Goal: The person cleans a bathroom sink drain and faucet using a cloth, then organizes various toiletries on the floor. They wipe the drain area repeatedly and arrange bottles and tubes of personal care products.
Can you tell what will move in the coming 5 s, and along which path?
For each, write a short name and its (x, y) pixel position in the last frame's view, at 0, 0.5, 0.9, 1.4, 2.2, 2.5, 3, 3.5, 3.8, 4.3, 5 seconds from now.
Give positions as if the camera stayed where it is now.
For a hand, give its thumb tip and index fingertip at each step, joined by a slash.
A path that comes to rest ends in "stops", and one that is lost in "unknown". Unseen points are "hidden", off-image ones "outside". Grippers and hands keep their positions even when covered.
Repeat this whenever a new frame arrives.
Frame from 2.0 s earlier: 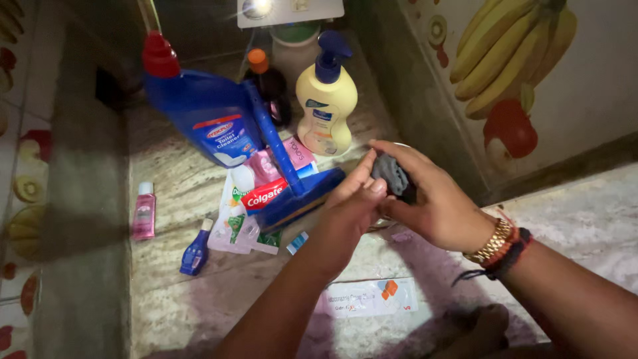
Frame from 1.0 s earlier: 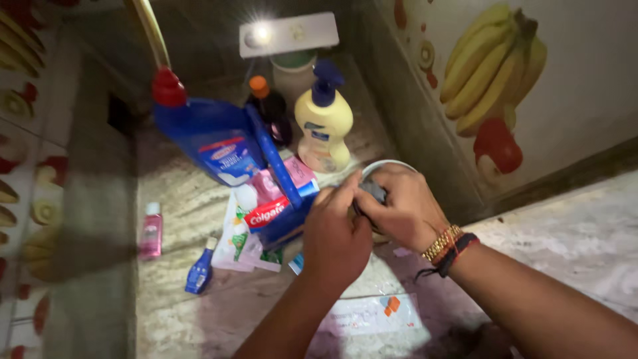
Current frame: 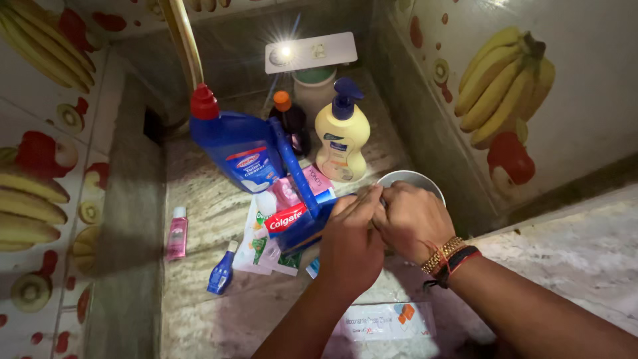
grey cloth: (388, 194) (387, 194) (386, 194) (391, 192) (390, 188) (399, 205) hidden hidden hidden hidden hidden
blue squeegee: (304, 192) (304, 192) (304, 192) (304, 192) (304, 192) (304, 192) (304, 192) (291, 189) (294, 184) (252, 189) (139, 266)
left hand: (370, 228)/(378, 185) (373, 229)/(376, 187) (373, 235)/(371, 185) (318, 242)/(317, 200) (315, 226)/(308, 205) (354, 243)/(347, 216) (296, 218)/(287, 196) (259, 221)/(253, 212) (267, 220)/(261, 206) (256, 233)/(253, 223) (159, 284)/(155, 283)
right hand: (375, 204)/(385, 207) (375, 205)/(388, 212) (376, 197)/(387, 193) (393, 206)/(395, 179) (386, 207)/(400, 167) (401, 222)/(411, 196) (349, 215)/(352, 198) (285, 205)/(299, 187) (292, 197)/(300, 186) (250, 211)/(249, 190) (225, 292)/(215, 264)

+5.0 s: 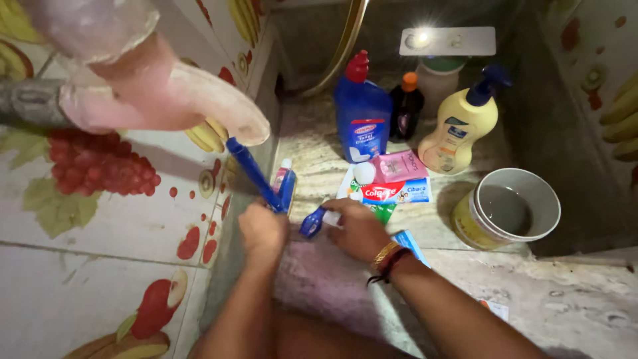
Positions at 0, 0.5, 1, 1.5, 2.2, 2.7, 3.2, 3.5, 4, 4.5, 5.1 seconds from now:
small blue bottle: (313, 222) (319, 225) (325, 216) hidden hidden hidden (322, 239) (319, 243) hidden hidden hidden
small pink bottle: (281, 177) (281, 177) (281, 177) (281, 177) (284, 172) (325, 169) (329, 206) (315, 211) (310, 198) (321, 194) (321, 198)
left hand: (277, 209)/(271, 208) (275, 220)/(269, 221) (264, 216)/(248, 211) (327, 222)/(313, 220) (328, 214)/(309, 201) (328, 212)/(303, 197) (326, 218)/(321, 216) (326, 214)/(319, 216) (316, 207)/(301, 201) (319, 209)/(313, 208) (329, 220)/(323, 220)
right hand: (329, 232)/(326, 207) (318, 249)/(315, 226) (334, 242)/(320, 226) (336, 228)/(329, 217) (307, 177)/(286, 165) (334, 180)/(338, 176) (335, 217)/(345, 214) (334, 228)/(334, 213) (339, 232)/(337, 212) (339, 222)/(334, 219) (349, 243)/(338, 221)

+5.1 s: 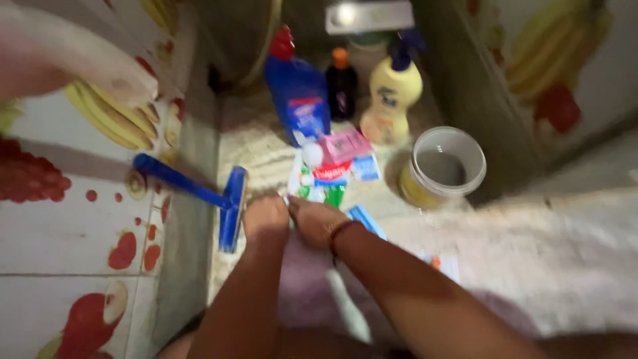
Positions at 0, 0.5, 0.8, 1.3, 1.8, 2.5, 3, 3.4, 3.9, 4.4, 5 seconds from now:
small pink bottle: (263, 178) (263, 181) (262, 182) (263, 174) (262, 171) hidden hidden hidden hidden (245, 195) (245, 195)
pink Pond's tube: (341, 147) (341, 147) (341, 147) (341, 147) (341, 147) (341, 147) (338, 138) (317, 133) (256, 205) (190, 271) (216, 250)
green and white Dettol sachets: (316, 186) (316, 186) (316, 186) (316, 186) (316, 186) (316, 186) (316, 186) (316, 186) (316, 186) (316, 186) (304, 168)
Colgate toothpaste tube: (341, 172) (341, 172) (341, 172) (341, 172) (341, 172) (341, 172) (341, 172) (341, 172) (341, 172) (341, 172) (323, 151)
left hand: (279, 200)/(273, 201) (272, 200)/(271, 203) (262, 198)/(261, 199) (267, 194)/(260, 189) (272, 175)/(264, 174) (253, 190)/(241, 185) (271, 182)/(261, 173) (277, 174)/(269, 160) (267, 191)/(263, 178) (234, 211)/(230, 204) (319, 199)/(298, 174)
right hand: (300, 219)/(287, 200) (295, 200)/(293, 198) (293, 193)/(286, 186) (287, 186)/(280, 179) (315, 147)/(316, 139) (324, 167)/(321, 146) (315, 164)/(304, 141) (297, 159)/(289, 137) (255, 172)/(273, 168) (328, 174)/(324, 163) (345, 153)/(348, 143)

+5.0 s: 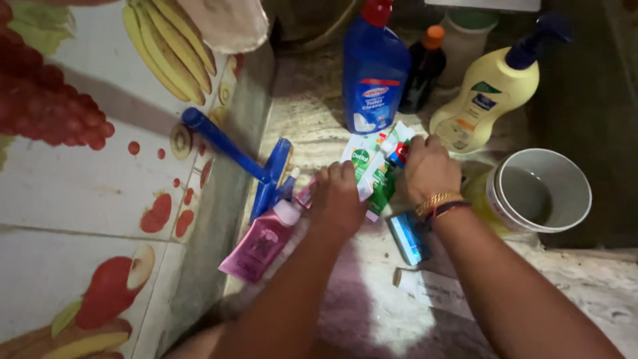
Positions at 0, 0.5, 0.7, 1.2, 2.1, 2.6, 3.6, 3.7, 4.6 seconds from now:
green and white Dettol sachets: (368, 168) (362, 163) (360, 165) (351, 183) (280, 180) (237, 231) (226, 221) stops
Colgate toothpaste tube: (400, 155) (422, 171) (422, 171) (422, 171) (422, 171) (402, 163) (316, 178) (315, 175) (274, 184)
left hand: (368, 204)/(351, 169) (354, 184)/(350, 186) (357, 179)/(356, 182) (345, 177)/(349, 172) (275, 197)/(265, 187) (294, 188)/(279, 148) (293, 195)/(289, 164) (288, 186)/(284, 163) (273, 205)/(264, 192)
right hand: (410, 158)/(416, 147) (368, 178)/(390, 183) (369, 165)/(381, 185) (359, 166)/(368, 167) (355, 179)/(354, 174) (407, 163)/(407, 158) (313, 169)/(326, 162) (313, 162)/(318, 168) (283, 194)/(285, 195)

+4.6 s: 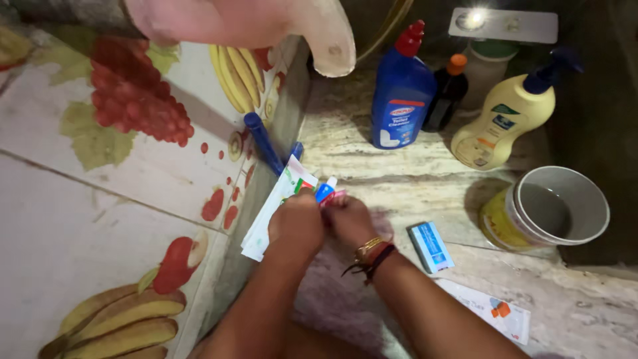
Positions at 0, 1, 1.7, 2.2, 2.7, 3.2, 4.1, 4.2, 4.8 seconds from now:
Colgate toothpaste tube: (323, 194) (319, 238) stops
small light blue box: (430, 247) (392, 222) (323, 189) stops
white face pack tube: (488, 310) hidden hidden (410, 292) (377, 233) (325, 166) (314, 172) stops
left hand: (316, 215)/(308, 202) (314, 229)/(314, 224) (309, 228)/(307, 224) (361, 228)/(353, 226) (370, 212)/(369, 218) (328, 189)/(327, 170) (372, 196)/(372, 190) (376, 195)/(377, 189) (376, 186)/(372, 170)
right hand: (322, 206)/(323, 208) (380, 233)/(397, 219) (335, 211)/(345, 188) (413, 301)/(413, 286) (383, 201)/(377, 198) (379, 204)/(375, 198) (409, 172)/(406, 167) (423, 164)/(424, 159) (387, 128)/(440, 91)

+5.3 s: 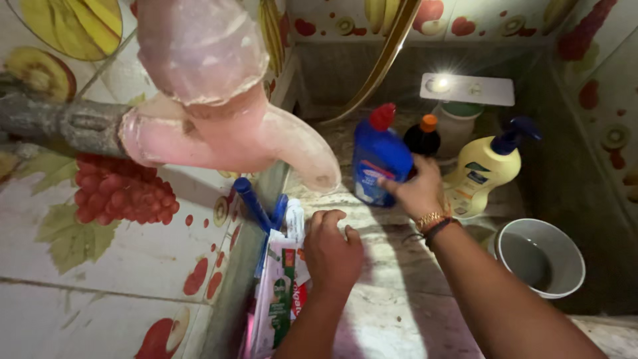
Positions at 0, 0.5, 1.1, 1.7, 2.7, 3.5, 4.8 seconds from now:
blue toilet cleaner bottle: (381, 161) (346, 146) (276, 130) (283, 130) (298, 141) stops
yellow pump lotion bottle: (480, 174) (480, 174) (480, 174) (480, 174) (487, 170) (469, 181) (330, 202)
left hand: (348, 229)/(342, 216) (334, 222)/(330, 212) (304, 224)/(296, 215) (294, 210)/(286, 201) (335, 212)/(331, 205) (365, 224)/(363, 217) (353, 224)/(327, 201)
right hand: (380, 181)/(405, 156) (340, 174)/(367, 165) (285, 189)/(289, 182) (291, 171)/(302, 165) (435, 195)/(457, 185) (455, 189)/(490, 185) (343, 260)/(357, 202)

